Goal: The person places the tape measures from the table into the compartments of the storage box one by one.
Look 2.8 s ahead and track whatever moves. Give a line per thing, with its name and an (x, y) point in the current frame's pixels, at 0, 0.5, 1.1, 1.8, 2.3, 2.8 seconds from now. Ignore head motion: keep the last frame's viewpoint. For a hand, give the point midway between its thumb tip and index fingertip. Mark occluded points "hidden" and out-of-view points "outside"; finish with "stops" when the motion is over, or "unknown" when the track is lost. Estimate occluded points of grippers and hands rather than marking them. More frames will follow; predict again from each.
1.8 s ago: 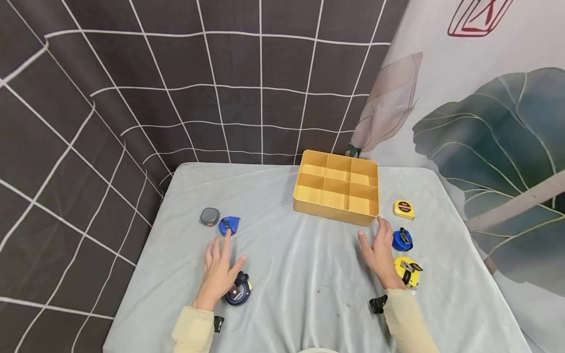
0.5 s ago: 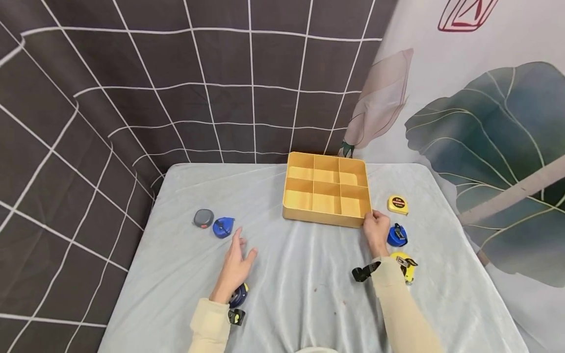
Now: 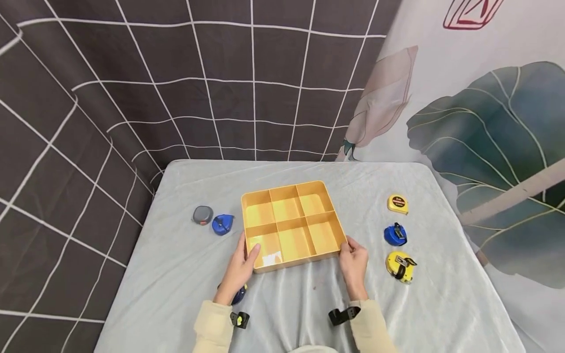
right hand: (349, 240) (351, 250) (351, 248) (350, 250) (398, 249) (397, 257)

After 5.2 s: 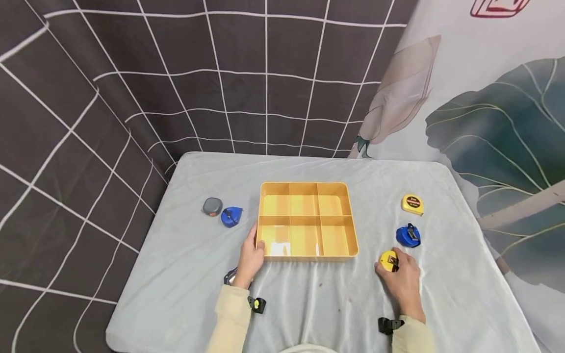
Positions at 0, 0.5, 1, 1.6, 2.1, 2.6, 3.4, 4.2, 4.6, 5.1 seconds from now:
yellow tape measure with black strap: (390, 262) (389, 262) (389, 261) (377, 249) (370, 238) (346, 233) (335, 235) (332, 240) stops
right hand: (392, 259) (390, 257) (390, 257) (376, 244) (369, 232) (344, 228) (333, 233) (332, 240) stops

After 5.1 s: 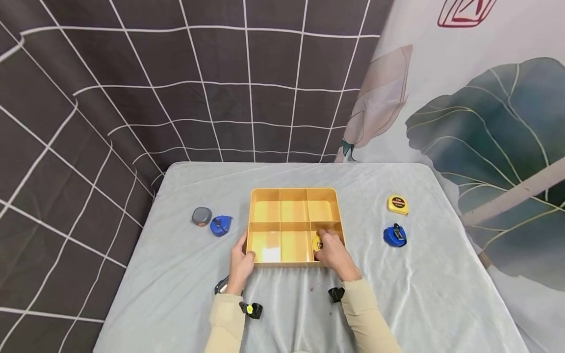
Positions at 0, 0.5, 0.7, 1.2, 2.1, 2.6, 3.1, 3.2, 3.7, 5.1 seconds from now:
round blue tape measure with black strap: (395, 235) (395, 235) (395, 235) (393, 235) (390, 233) (376, 232) (361, 232) (357, 231) (332, 233) (292, 239)
right hand: (319, 246) (337, 229) (365, 224) (394, 230) (391, 229) (376, 228) (359, 227) (355, 227) (328, 230) (287, 240)

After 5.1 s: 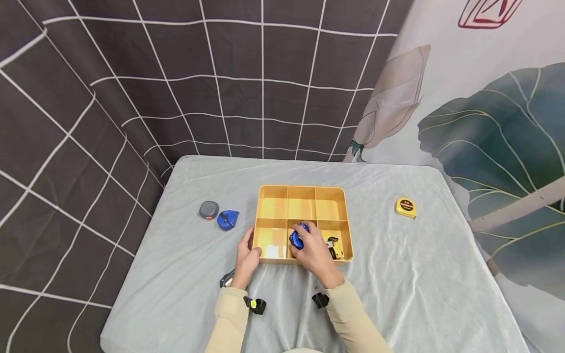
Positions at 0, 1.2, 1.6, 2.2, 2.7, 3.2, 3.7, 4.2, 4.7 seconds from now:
right hand: (294, 238) (293, 244) (293, 245) (293, 245) (319, 225) (388, 203) (402, 202) stops

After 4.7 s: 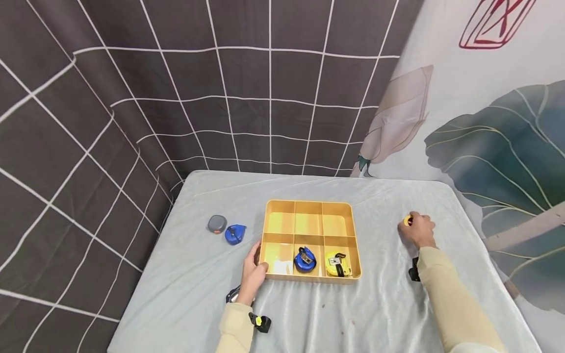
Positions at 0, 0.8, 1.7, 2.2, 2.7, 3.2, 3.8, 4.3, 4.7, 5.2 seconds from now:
yellow tape measure with round dark label: (411, 222) (370, 211) (318, 226) (286, 247) (274, 253) (271, 256) stops
right hand: (411, 220) (369, 207) (313, 226) (282, 247) (270, 255) (266, 259) stops

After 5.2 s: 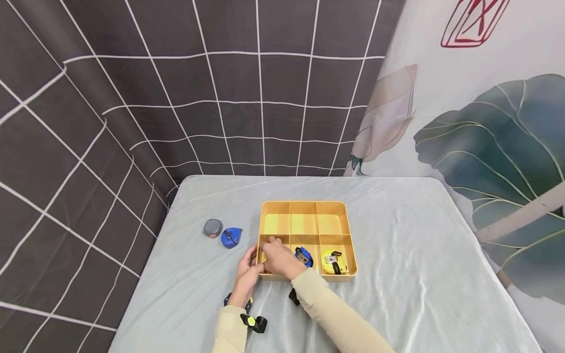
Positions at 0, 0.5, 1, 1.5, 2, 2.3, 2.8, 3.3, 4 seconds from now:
dark navy tape measure: (236, 300) (236, 300) (236, 300) (236, 300) (236, 300) (242, 295) (243, 298) (242, 293) (269, 239)
left hand: (265, 257) (264, 259) (264, 257) (264, 254) (256, 283) (252, 298) (249, 304) (250, 299) (279, 243)
right hand: (266, 260) (305, 240) (352, 239) (353, 242) (353, 244) stops

